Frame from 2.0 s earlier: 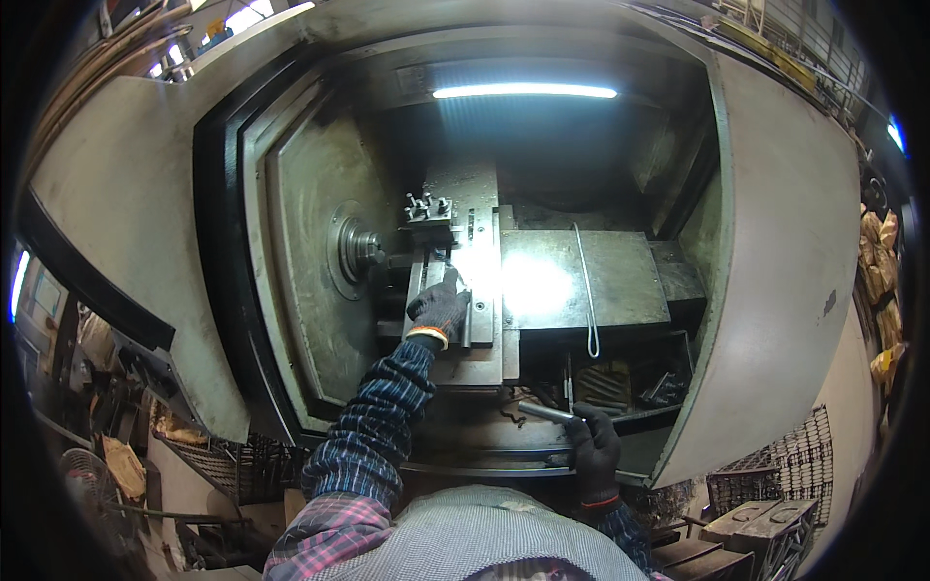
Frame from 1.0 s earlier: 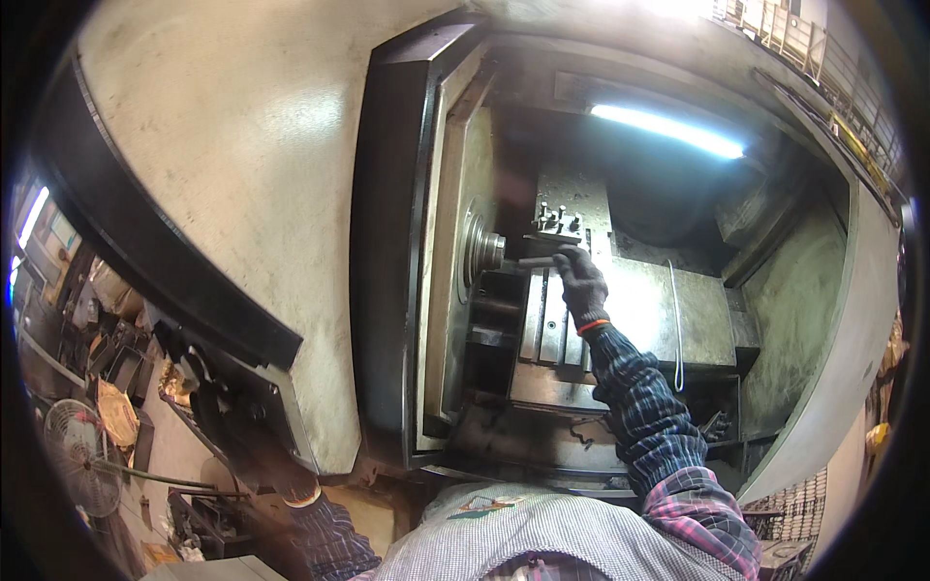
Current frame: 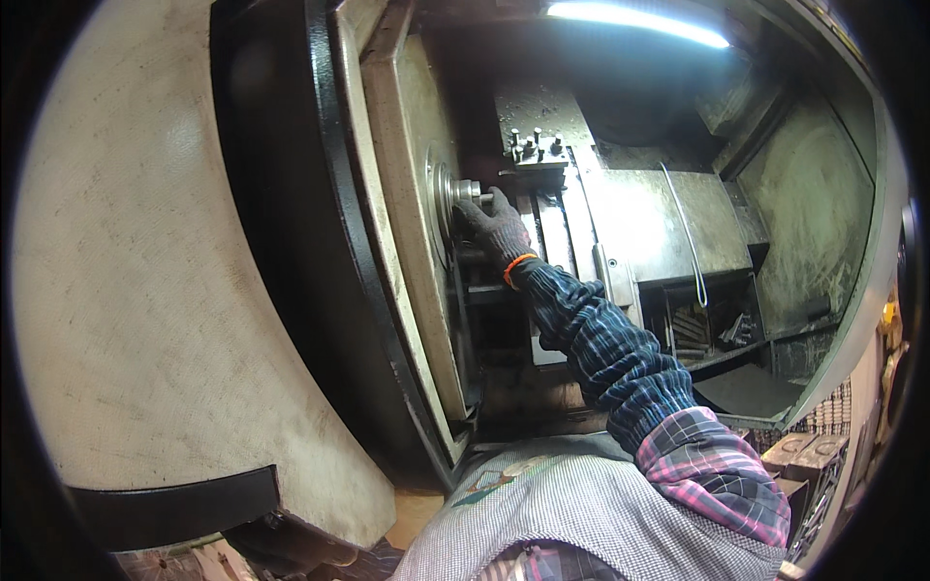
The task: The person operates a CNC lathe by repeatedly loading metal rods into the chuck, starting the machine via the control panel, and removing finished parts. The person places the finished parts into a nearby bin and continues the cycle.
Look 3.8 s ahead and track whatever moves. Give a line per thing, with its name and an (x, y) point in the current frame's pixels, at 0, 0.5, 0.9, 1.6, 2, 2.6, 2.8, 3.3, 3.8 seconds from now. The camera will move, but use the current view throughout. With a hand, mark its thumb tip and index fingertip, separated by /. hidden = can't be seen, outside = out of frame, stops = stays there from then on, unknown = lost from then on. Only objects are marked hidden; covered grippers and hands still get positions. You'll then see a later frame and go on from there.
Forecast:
left hand: (240, 504)/(209, 499) (228, 503)/(196, 495) (230, 508)/(189, 496) (784, 425)/(802, 373) (813, 417)/(830, 388) (782, 441)/(798, 427) (782, 448)/(799, 436) (792, 460)/(807, 450) (760, 540)/(773, 536)
right hand: (459, 204)/(491, 191) (462, 209)/(489, 202) (516, 260)/(508, 254) (765, 450)/(769, 433) (784, 498)/(784, 501) (762, 493)/(763, 494) (748, 493)/(753, 499) (709, 511)/(710, 507) outside

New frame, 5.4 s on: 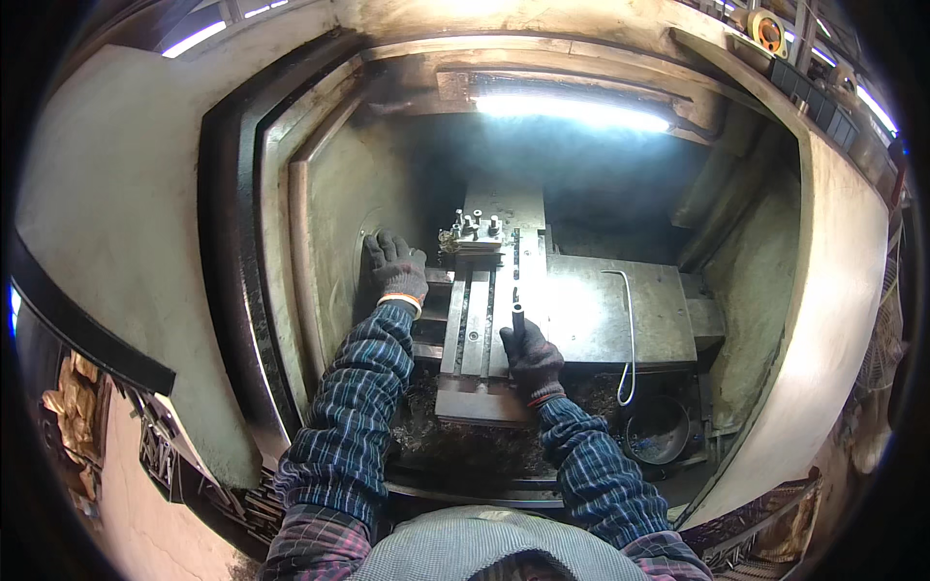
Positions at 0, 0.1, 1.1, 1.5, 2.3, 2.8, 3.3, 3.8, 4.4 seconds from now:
steel tube: (519, 324) (519, 323) (458, 274) (444, 262) (433, 261) (437, 259) hidden hidden hidden
steel tube: hidden hidden (217, 506) (170, 469) (182, 451) (206, 463) (212, 446) (279, 492) outside
left hand: (424, 265)/(409, 247) (426, 268)/(411, 254) (236, 496)/(222, 452) (175, 452)/(155, 432) (182, 428)/(167, 413) (194, 442)/(180, 423) (210, 430)/(186, 410) (290, 503)/(259, 473) unknown
right hand: (504, 333)/(515, 318) (504, 332)/(514, 317) (462, 288)/(475, 282) (450, 270)/(460, 259) (420, 267)/(430, 263) (467, 255)/(467, 220) (437, 273)/(435, 239) (392, 352)/(379, 336) outside

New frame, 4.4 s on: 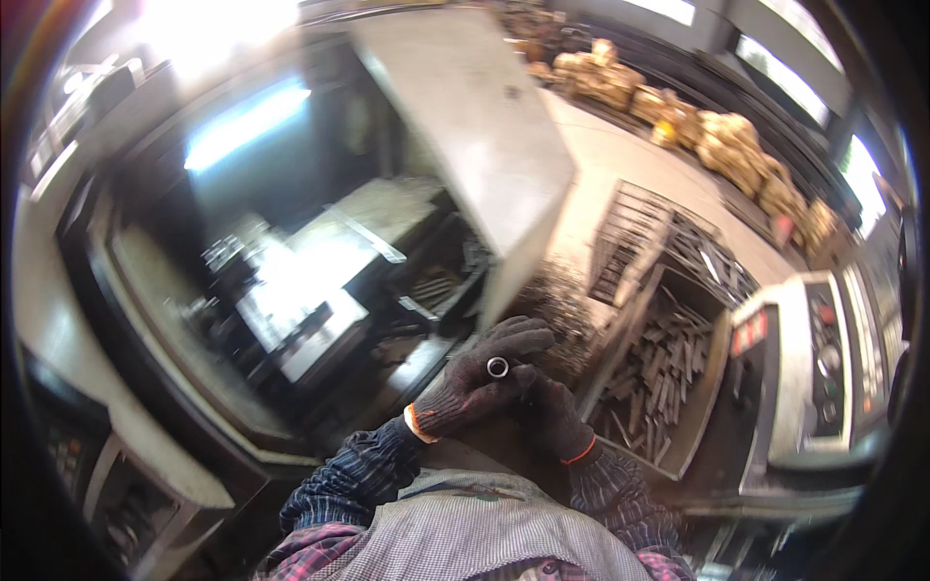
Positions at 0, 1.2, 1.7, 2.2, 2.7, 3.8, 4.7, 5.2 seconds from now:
steel tube: (498, 369) (404, 321) (382, 316) (267, 295) hidden hidden hidden hidden
left hand: (528, 379)/(543, 340) (222, 321)/(217, 322) (284, 314)/(269, 320) (199, 402)/(168, 395) (155, 494)/(128, 506) (164, 484)/(146, 480) (155, 473)/(127, 466) (329, 397)/(267, 381)
right hand: (495, 415)/(500, 370) (419, 307)/(415, 305) (399, 304)/(395, 301) (283, 277)/(280, 278) (248, 281)/(232, 274) (233, 296)/(229, 295) (276, 318)/(267, 312) (522, 306)/(511, 299)

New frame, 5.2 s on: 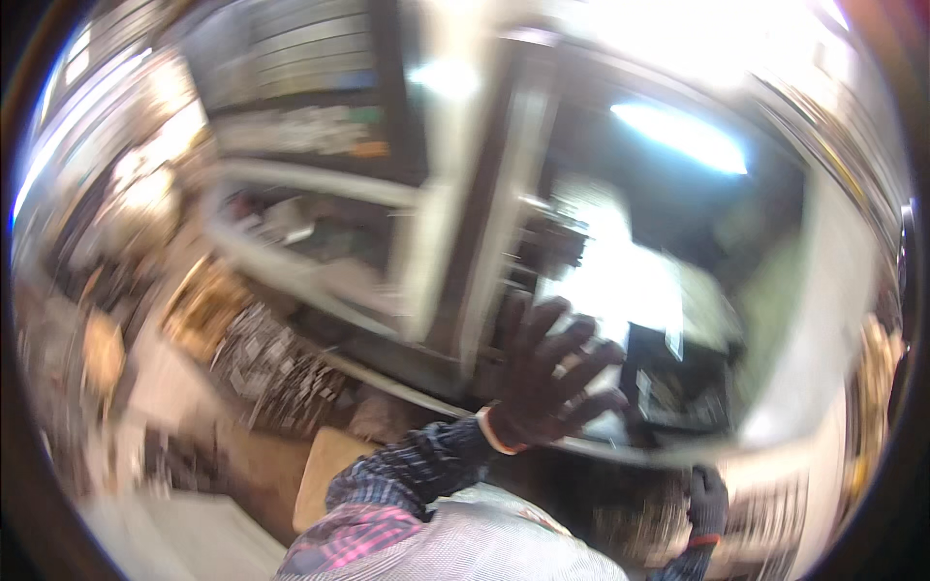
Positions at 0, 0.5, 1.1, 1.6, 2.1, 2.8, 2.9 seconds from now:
left hand: (615, 398)/(606, 341) (678, 511)/(700, 482) (658, 481)/(676, 457) (675, 551)/(700, 546) outside unknown
right hand: (694, 478)/(695, 466) outside (661, 570)/(650, 566) outside outside unknown

